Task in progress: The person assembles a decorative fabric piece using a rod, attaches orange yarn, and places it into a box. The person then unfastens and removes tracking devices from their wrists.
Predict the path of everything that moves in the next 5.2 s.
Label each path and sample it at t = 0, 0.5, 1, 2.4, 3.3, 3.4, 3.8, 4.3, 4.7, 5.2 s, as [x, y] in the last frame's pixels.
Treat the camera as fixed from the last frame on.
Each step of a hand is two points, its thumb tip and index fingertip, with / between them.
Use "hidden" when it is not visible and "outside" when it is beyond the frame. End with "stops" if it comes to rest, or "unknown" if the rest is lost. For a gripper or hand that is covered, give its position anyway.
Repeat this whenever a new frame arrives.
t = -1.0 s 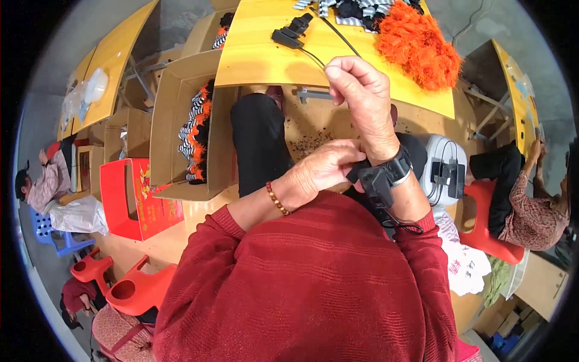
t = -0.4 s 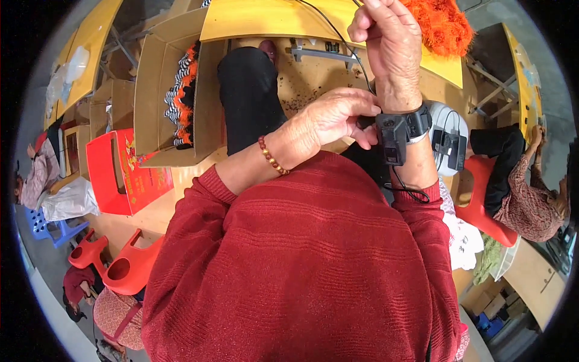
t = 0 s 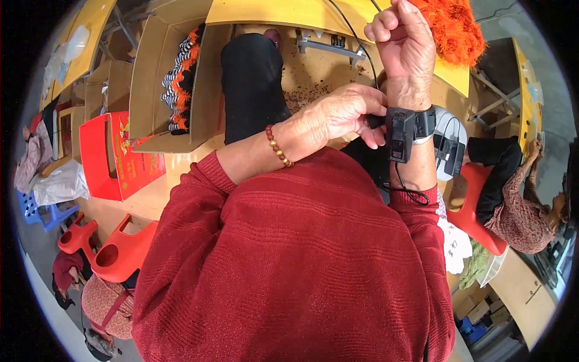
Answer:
black wrist tracker with strap and cable: [402, 132] [421, 144] [409, 144] [383, 178] [424, 111] [425, 109] [418, 110] [412, 117] [393, 139] [415, 134]
left hand: [388, 106]/[392, 117] [378, 119]/[390, 114] [387, 114]/[390, 103] [349, 95]/[353, 85] [377, 97]/[381, 96] [376, 103]/[379, 102] [384, 127]/[382, 114] [388, 121]/[382, 120] [372, 126]/[371, 123] [378, 130]/[374, 131]
right hand: [412, 2]/[402, 5] [432, 14]/[422, 12] [424, 6]/[411, 5] [321, 98]/[315, 93] [370, 61]/[367, 52] [363, 63]/[360, 56] [363, 68]/[363, 61] [368, 76]/[369, 65] [365, 118]/[371, 89] [370, 134]/[372, 118]

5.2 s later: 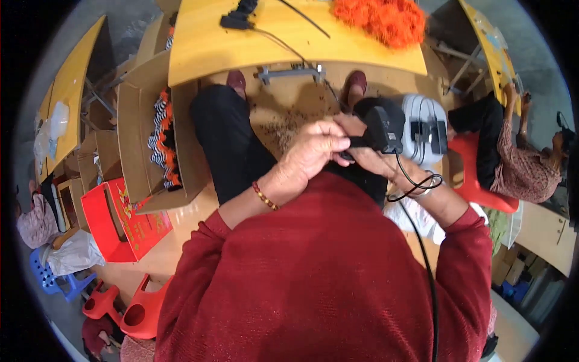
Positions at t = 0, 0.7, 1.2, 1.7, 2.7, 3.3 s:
black wrist tracker with strap and cable: [380, 131] [349, 150] [335, 146] [314, 136] [352, 20] outside
left hand: [344, 140]/[342, 141] [333, 106]/[336, 108] [346, 147]/[340, 127] [333, 131]/[328, 118] [368, 9]/outside outside
right hand: [340, 145]/[338, 129] [346, 137]/[342, 121] [340, 141]/[340, 126] [340, 152]/[339, 142] [376, 154]/[385, 140] [389, 108]/[393, 105]

